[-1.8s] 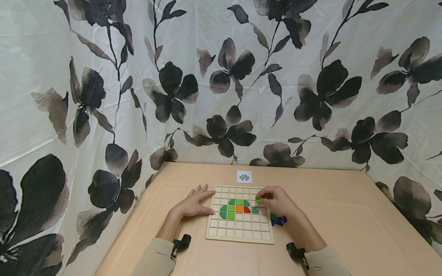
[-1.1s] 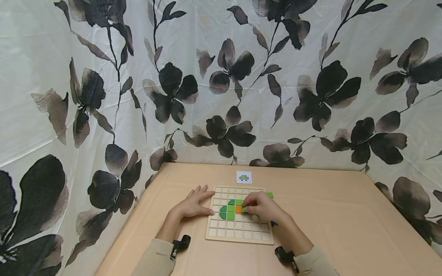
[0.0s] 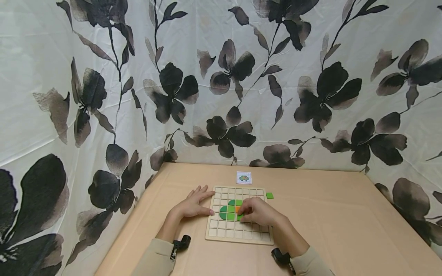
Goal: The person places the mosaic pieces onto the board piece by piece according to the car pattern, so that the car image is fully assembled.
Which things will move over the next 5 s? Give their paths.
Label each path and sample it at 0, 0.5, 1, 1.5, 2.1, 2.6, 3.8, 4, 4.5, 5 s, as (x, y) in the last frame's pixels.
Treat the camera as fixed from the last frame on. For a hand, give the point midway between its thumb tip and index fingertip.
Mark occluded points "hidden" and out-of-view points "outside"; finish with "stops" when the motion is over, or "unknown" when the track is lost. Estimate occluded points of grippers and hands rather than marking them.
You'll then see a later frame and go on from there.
light green square tile: (270, 195) (270, 195) (270, 195) (270, 195) (270, 195) hidden (271, 202) (271, 200) (263, 200) (252, 207)
right hand: (237, 220) (237, 220) (236, 221) (236, 221) (244, 206) (261, 195) (268, 203) (269, 200) (264, 198) (251, 207)

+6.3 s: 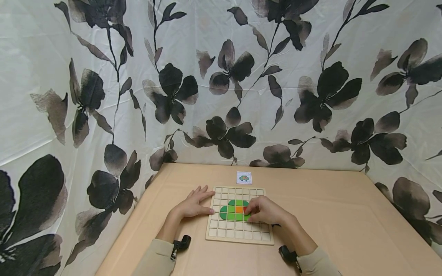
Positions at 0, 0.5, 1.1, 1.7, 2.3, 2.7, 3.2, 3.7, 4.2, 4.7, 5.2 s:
dark green quarter-circle tile: (273, 217) (273, 217) (273, 217) (273, 217) (271, 219) (273, 216) (275, 209) (274, 207) (270, 200) (263, 202) (255, 210)
right hand: (245, 221) (247, 212) (260, 202) (270, 214) (271, 221) (272, 219) (275, 211) (273, 208) (269, 201) (262, 201) (255, 210)

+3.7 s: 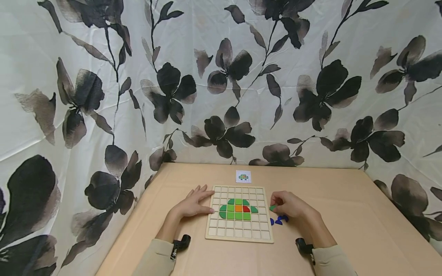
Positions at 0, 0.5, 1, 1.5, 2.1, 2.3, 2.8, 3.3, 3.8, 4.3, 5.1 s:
dark green quarter-circle tile: (273, 208) (268, 201) (261, 203) (253, 210) (254, 218) stops
right hand: (272, 209) (268, 202) (260, 202) (253, 211) (251, 217) (251, 219) (250, 221) (251, 219) (264, 213) (278, 220) (275, 218)

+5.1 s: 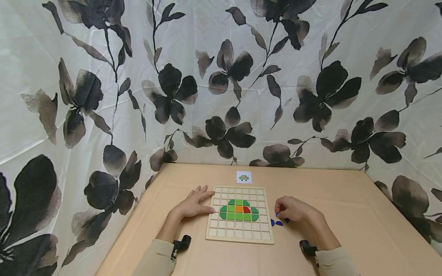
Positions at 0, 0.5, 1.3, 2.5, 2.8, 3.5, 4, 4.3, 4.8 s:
blue semicircle tile: (278, 214) (270, 200) (244, 207) (227, 227) stops
right hand: (276, 217) (267, 202) (241, 212) (227, 230) (227, 230) (228, 226) (253, 213) (263, 212) (272, 222)

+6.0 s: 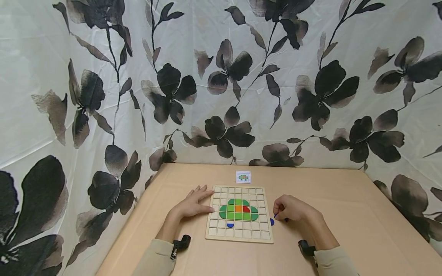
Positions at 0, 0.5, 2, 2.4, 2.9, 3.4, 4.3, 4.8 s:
blue semicircle tile: (276, 215) (276, 213) (235, 211) (231, 218) stops
right hand: (276, 219) (276, 218) (233, 215) (229, 221) (230, 222) (230, 221) (228, 223) (237, 213)

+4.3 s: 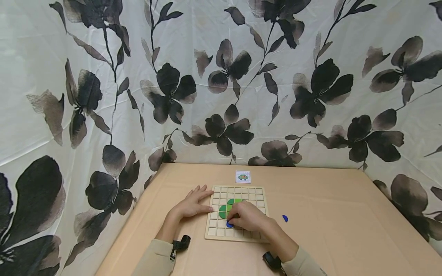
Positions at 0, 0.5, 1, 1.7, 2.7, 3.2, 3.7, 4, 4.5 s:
blue semicircle tile: (272, 221) (272, 221) (272, 221) (273, 218) (271, 217) (271, 216) (270, 214) (267, 211) (261, 211)
right hand: (226, 224) (235, 214) (264, 202) (273, 219) (270, 219) (270, 219) (269, 217) (267, 213) (258, 211)

